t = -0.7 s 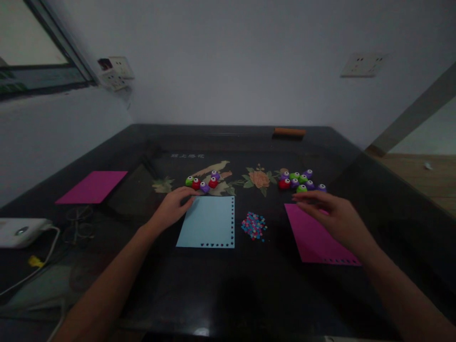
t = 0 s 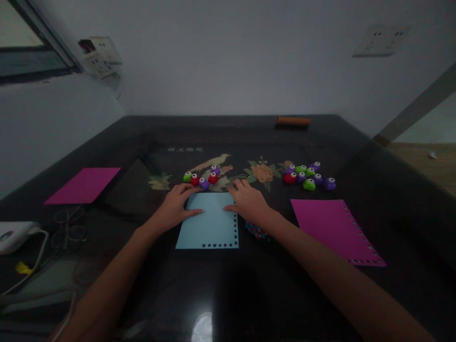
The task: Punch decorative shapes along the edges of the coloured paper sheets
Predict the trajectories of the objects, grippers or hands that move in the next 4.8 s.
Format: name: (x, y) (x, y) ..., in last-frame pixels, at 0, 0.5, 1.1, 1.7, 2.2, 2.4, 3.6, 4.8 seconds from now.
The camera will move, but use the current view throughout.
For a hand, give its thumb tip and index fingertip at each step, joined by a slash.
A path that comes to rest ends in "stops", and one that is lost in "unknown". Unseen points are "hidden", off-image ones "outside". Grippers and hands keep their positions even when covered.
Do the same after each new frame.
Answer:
pale blue paper sheet: (210, 220) (211, 221) (210, 218) (206, 209) (234, 191) (252, 194) (269, 197) (283, 184)
left hand: (203, 211)/(202, 190) (203, 211)/(203, 192) (197, 199)/(198, 187) (190, 188)/(183, 183) (213, 202)/(214, 207) (235, 208)/(231, 219) (248, 216)/(243, 228) (185, 177)/(184, 167)
right hand: (225, 208)/(228, 191) (225, 208)/(225, 193) (228, 205)/(221, 188) (223, 205)/(224, 209) (249, 193)/(250, 197) (270, 194)/(267, 197) (275, 219)/(273, 221) (285, 206)/(281, 207)

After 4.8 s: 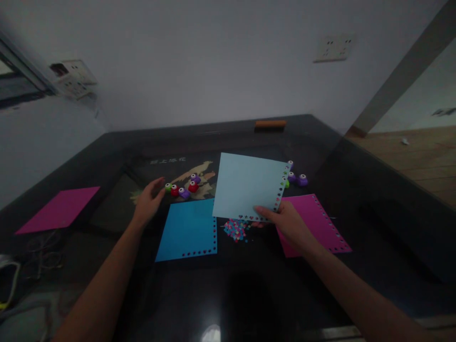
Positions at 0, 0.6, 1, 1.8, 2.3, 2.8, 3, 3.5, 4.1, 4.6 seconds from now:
pale blue paper sheet: (249, 187) (249, 187) (253, 185) (265, 175) (261, 179) (257, 182) (255, 184) (255, 191) (249, 186) (250, 189)
green craft punch: (168, 188) (167, 190) (167, 184) (220, 213) (220, 219) (223, 222) (223, 222) (222, 220) (221, 215) (220, 215)
left hand: (165, 189)/(164, 179) (169, 193)/(168, 188) (174, 188)/(169, 180) (218, 212)/(223, 204) (227, 224)/(226, 216) (229, 227)/(227, 215) (230, 228)/(227, 215) (230, 226)/(226, 216) (225, 216)/(226, 219) (225, 216)/(225, 217)
right hand: (253, 207)/(252, 208) (251, 211)/(251, 210) (251, 211)/(252, 208) (257, 204)/(256, 201) (252, 212)/(253, 210) (249, 215)/(251, 217) (249, 215)/(249, 217) (249, 216)/(248, 213) (245, 217)/(243, 212) (243, 218)/(244, 200)

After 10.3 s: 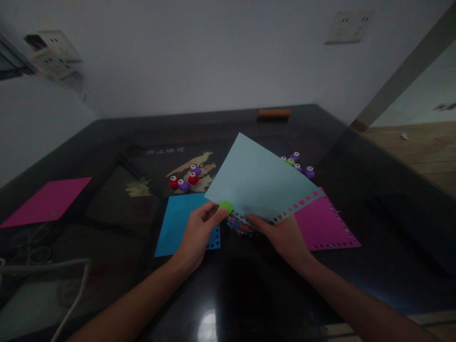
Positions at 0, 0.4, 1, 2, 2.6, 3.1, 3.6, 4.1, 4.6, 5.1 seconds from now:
pale blue paper sheet: (258, 180) (259, 180) (258, 179) (278, 169) (280, 168) (285, 167) (310, 156) (362, 171) (350, 182) (360, 180)
green craft punch: (226, 207) (227, 208) (227, 208) (233, 217) (234, 221) (228, 214) (225, 213) (237, 203) (266, 164) (261, 162)
left hand: (229, 208)/(231, 207) (229, 209)/(231, 209) (230, 209)/(232, 209) (237, 220)/(243, 209) (235, 231)/(244, 211) (232, 216)/(235, 205) (233, 218)/(232, 207) (243, 208)/(245, 199) (271, 170)/(268, 164) (263, 165)/(263, 160)
right hand: (249, 214)/(249, 197) (250, 214)/(250, 197) (251, 212)/(250, 195) (263, 201)/(265, 184) (265, 200)/(266, 181) (271, 195)/(268, 186) (302, 176)/(301, 170) (359, 186)/(356, 184) (371, 193)/(361, 190) (385, 193)/(375, 190)

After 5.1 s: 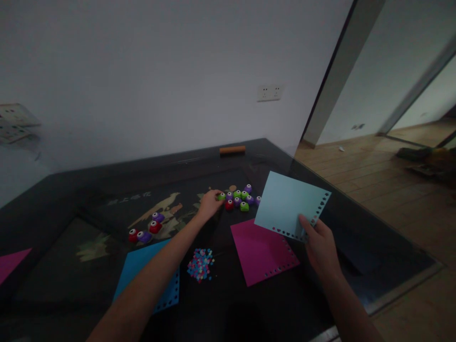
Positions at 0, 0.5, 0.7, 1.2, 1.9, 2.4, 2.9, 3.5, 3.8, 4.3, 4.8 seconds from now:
pale blue paper sheet: (289, 206) (293, 206) (279, 215) (267, 227) (261, 243) stops
left hand: (223, 201)/(223, 196) (218, 202)/(222, 193) (217, 213)/(222, 205) (236, 278)/(247, 271) (235, 283)/(246, 263) (235, 282)/(246, 264) (234, 283)/(247, 266) (247, 310)/(258, 290) (246, 310)/(259, 290) (243, 311)/(259, 295) (129, 253)/(138, 244)
right hand: (300, 217)/(298, 213) (301, 217)/(302, 214) (291, 222)/(291, 215) (281, 228)/(281, 223) (274, 240)/(274, 229) (274, 242)/(274, 231) (282, 235)/(280, 226) (282, 235)/(279, 226) (282, 235)/(279, 226) (283, 231)/(282, 224) (259, 229)/(257, 224)

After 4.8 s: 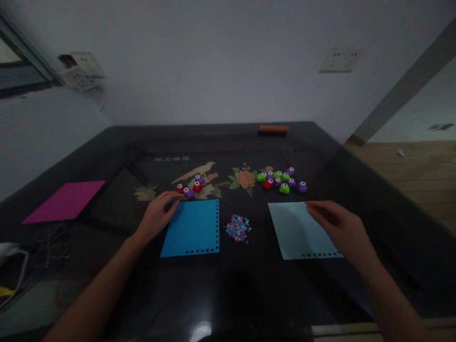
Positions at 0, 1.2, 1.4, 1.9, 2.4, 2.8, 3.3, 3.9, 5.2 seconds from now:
bright blue paper sheet: (195, 227) (195, 227) (193, 227) (192, 226) (191, 217) (197, 211) (197, 204) (158, 180) (157, 182)
red craft punch: (197, 187) (197, 187) (197, 187) (197, 187) hidden hidden hidden hidden (211, 184)
left hand: (180, 202)/(185, 196) (185, 220)/(186, 201) (184, 219)/(185, 202) (181, 212)/(183, 200) (178, 202)/(173, 197) (183, 208)/(188, 203) (193, 227)/(197, 210) (175, 200)/(177, 200) (179, 201)/(179, 203)
right hand: (310, 210)/(305, 206) (209, 212)/(209, 200) (210, 210)/(210, 201) (213, 205)/(214, 203) (207, 203)/(208, 203) (210, 196)/(213, 197) (212, 191)/(214, 191) (218, 177)/(217, 189) (206, 188)/(209, 186)

